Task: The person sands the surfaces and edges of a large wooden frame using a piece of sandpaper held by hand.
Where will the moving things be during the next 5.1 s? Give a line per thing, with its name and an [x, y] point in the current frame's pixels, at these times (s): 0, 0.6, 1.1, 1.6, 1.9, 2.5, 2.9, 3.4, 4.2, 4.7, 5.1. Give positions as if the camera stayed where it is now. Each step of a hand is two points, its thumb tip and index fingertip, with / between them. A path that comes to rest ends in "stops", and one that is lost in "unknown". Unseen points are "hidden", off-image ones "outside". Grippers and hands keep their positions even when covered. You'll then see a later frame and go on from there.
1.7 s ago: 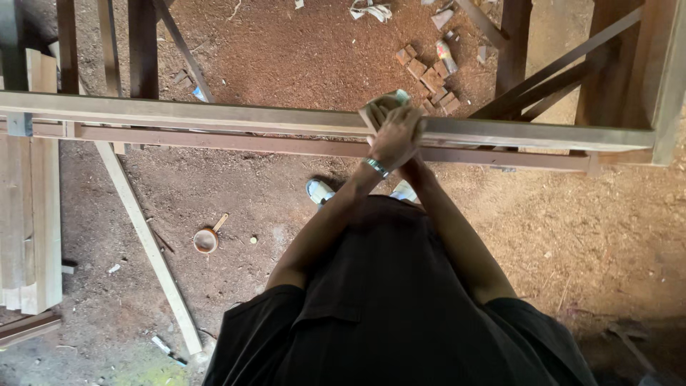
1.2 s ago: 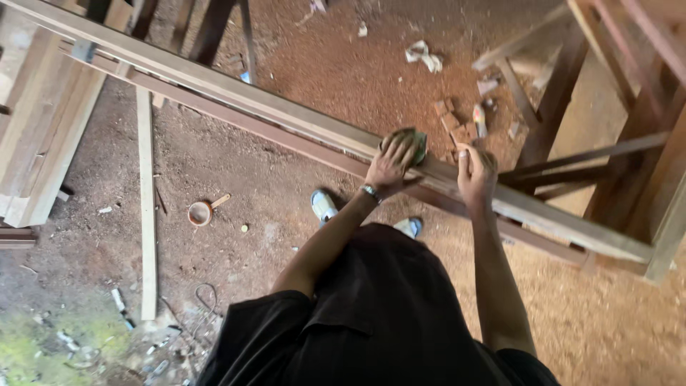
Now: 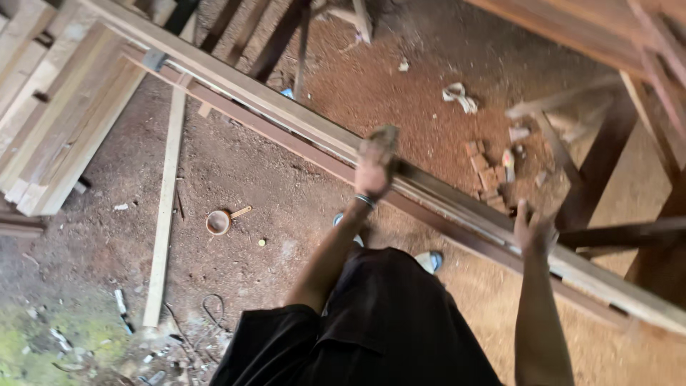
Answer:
folded greenish sandpaper: [379, 145] [364, 136] [334, 125] [403, 160] [381, 148] [354, 136] [282, 90] [251, 70] [345, 130] [284, 91] [231, 63]
left hand: [395, 164]/[397, 145] [373, 149]/[377, 130] [347, 140]/[344, 121] [397, 176]/[410, 159] [392, 156]/[393, 151] [359, 143]/[362, 136] [295, 98]/[294, 82] [264, 83]/[259, 63] [350, 139]/[355, 124] [296, 100]/[294, 91] [243, 77]/[242, 54]
right hand: [522, 203]/[527, 209] [526, 206]/[524, 213] [520, 204]/[518, 223] [518, 205]/[516, 216] [519, 205]/[517, 220] [436, 149]/[430, 156] [434, 148]/[434, 160] [439, 151]/[436, 169] [428, 151]/[428, 166] [433, 144]/[432, 163] [419, 137]/[421, 149]

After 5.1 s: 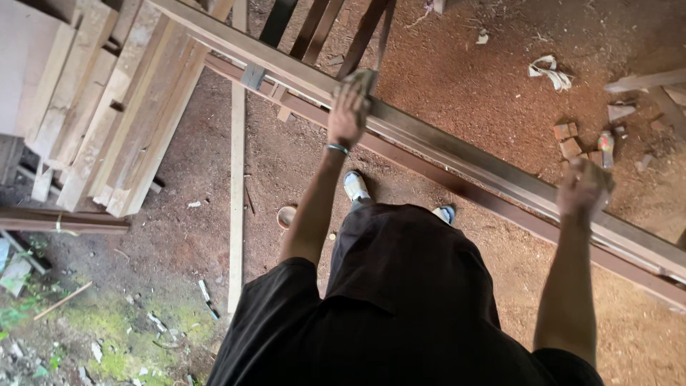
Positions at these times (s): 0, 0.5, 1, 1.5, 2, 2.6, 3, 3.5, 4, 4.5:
folded greenish sandpaper: [358, 86] [349, 83] [380, 102] [381, 100] [349, 76] [305, 57] [245, 30] [226, 27] [244, 39] [239, 27]
left hand: [369, 100]/[372, 76] [347, 103]/[358, 81] [372, 126]/[385, 105] [378, 118]/[385, 97] [357, 87]/[360, 64] [319, 74]/[320, 52] [265, 52]/[265, 30] [233, 45]/[236, 19] [242, 56]/[247, 28] [239, 48]/[245, 20]
right hand: [576, 157]/[569, 167] [456, 113]/[458, 135] [450, 117]/[454, 136] [445, 113]/[451, 132] [445, 111]/[449, 136] [442, 98]/[445, 122] [410, 77]/[413, 105] [406, 78]/[410, 109] [406, 77]/[408, 105] [409, 81]/[410, 112]

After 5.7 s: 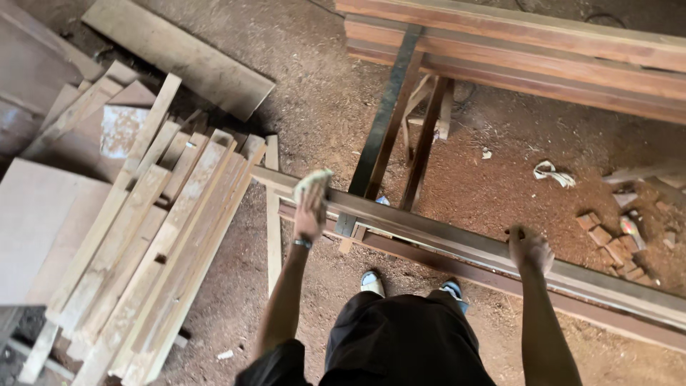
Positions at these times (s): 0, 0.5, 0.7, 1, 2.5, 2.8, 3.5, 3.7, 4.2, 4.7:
folded greenish sandpaper: [313, 183] [282, 171] [313, 183] [260, 168] [302, 182] [256, 164] [258, 167] [258, 167] [258, 168] [386, 213]
left hand: [312, 197]/[315, 179] [295, 176]/[293, 159] [316, 195]/[324, 175] [274, 173]/[269, 158] [303, 195]/[308, 176] [268, 167]/[260, 153] [274, 172]/[262, 159] [273, 172]/[261, 159] [275, 172]/[263, 160] [383, 228]/[390, 208]

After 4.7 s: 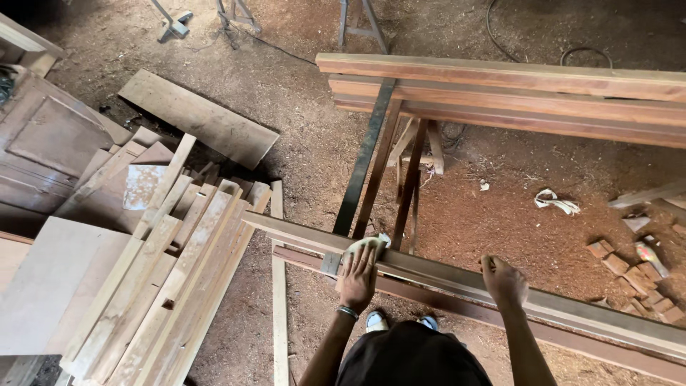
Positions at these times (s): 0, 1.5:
folded greenish sandpaper: [367, 249] [320, 222]
left hand: [365, 264]/[369, 244] [332, 233]/[330, 216]
right hand: [481, 256]/[485, 264] [383, 230]/[390, 228]

